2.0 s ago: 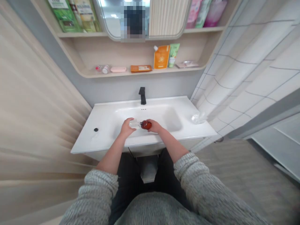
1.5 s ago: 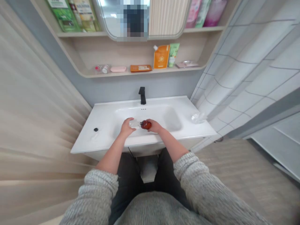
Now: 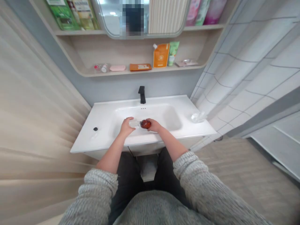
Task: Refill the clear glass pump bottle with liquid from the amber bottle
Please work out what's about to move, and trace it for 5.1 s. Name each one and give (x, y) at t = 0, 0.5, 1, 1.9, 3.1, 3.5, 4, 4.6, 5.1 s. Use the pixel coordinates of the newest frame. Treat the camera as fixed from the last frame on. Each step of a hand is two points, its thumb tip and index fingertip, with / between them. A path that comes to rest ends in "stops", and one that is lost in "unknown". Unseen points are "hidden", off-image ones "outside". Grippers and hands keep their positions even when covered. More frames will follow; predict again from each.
left hand: (134, 128)/(133, 119) (134, 128)/(134, 119) (134, 128)/(134, 119) (134, 128)/(134, 119) (134, 127)/(134, 118) (133, 126)/(134, 118) (133, 126)/(135, 117) (133, 124)/(136, 115) (133, 122)/(138, 115)

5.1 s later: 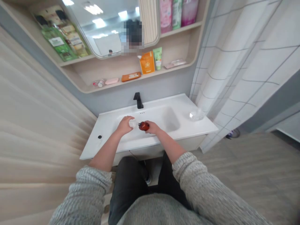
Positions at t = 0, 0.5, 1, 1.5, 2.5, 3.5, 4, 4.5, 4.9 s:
amber bottle: (144, 126) (144, 126) (144, 125) (144, 125) (145, 123) (145, 123) (145, 123) (163, 123) (180, 122)
small clear bottle: (133, 123) (134, 122) (135, 121) (136, 120) (139, 119) (140, 117) (132, 121) (130, 129) (131, 129)
left hand: (131, 128)/(135, 120) (131, 126)/(135, 119) (132, 125)/(137, 118) (132, 123)/(138, 117) (134, 120)/(142, 115) (134, 120)/(143, 115) (135, 126)/(131, 116) (133, 131)/(127, 127) (134, 133)/(129, 127)

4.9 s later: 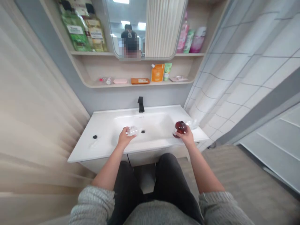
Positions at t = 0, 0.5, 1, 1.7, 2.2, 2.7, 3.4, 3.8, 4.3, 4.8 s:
amber bottle: (180, 129) (193, 129) stops
small clear bottle: (132, 131) (131, 131) (132, 131) (139, 134) (139, 134) stops
left hand: (135, 135)/(130, 129) (135, 136)/(129, 129) (135, 135)/(128, 129) (136, 140)/(135, 135) (133, 138)/(134, 134) (133, 137)/(134, 134) (133, 137)/(135, 135) (130, 135)/(131, 133) (94, 141)/(90, 141) (101, 140)/(98, 141)
right hand: (175, 132)/(181, 126) (187, 131)/(195, 126) (160, 135)/(160, 132) (141, 140)/(142, 131) stops

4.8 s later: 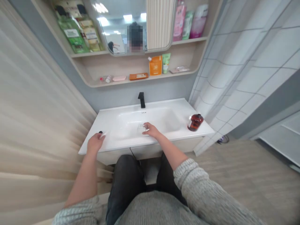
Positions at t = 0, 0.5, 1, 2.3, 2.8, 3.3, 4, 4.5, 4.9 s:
white pump head with tube: (103, 136) (132, 124) (141, 125) (142, 124) (142, 125) (142, 125) (142, 126) (140, 128) (139, 125)
left hand: (105, 135)/(103, 135) (133, 124)/(132, 125) (141, 126)/(138, 126) (141, 127)/(143, 123) (141, 127)/(142, 125) (140, 129)/(144, 126) (140, 128)/(142, 126) (141, 130)/(141, 130) (141, 132)/(139, 128)

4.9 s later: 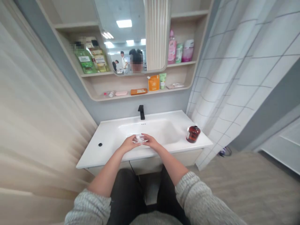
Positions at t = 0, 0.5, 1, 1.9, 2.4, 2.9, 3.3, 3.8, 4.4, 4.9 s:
small clear bottle: (140, 140) (102, 127) (103, 130) (103, 133) stops
white pump head with tube: (139, 137) hidden hidden (101, 130) stops
square clear glass bottle: hidden hidden hidden (194, 126) (185, 122) (175, 118) (144, 142) (136, 145) (143, 149) (143, 152)
white pump head with collar: hidden hidden hidden (199, 123) (189, 118) (179, 112) (145, 135) (136, 139) (140, 143) (141, 146)
left hand: (140, 144)/(139, 140) (109, 129)/(102, 129) (108, 129)/(98, 128) (135, 144)/(135, 143) (135, 145)/(134, 145) (136, 145)/(136, 141) (149, 148)/(143, 137) (141, 150)/(135, 143) (139, 148)/(140, 138) (141, 149)/(142, 143)
right hand: (142, 144)/(141, 135) (142, 143)/(141, 139) (142, 142)/(141, 139) (200, 124)/(194, 122) unknown

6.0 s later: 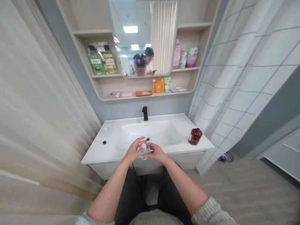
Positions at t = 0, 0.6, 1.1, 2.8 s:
square clear glass bottle: (145, 151) (146, 151) (146, 151) (149, 144)
white pump head with collar: (143, 146) (144, 145) (140, 140) (95, 145)
left hand: (147, 149)/(146, 138) (146, 148)/(145, 137) (143, 142)/(142, 137) (98, 148)/(95, 150)
right hand: (145, 158)/(145, 145) (145, 158)/(145, 146) (145, 157)/(146, 146) (147, 149)/(149, 141)

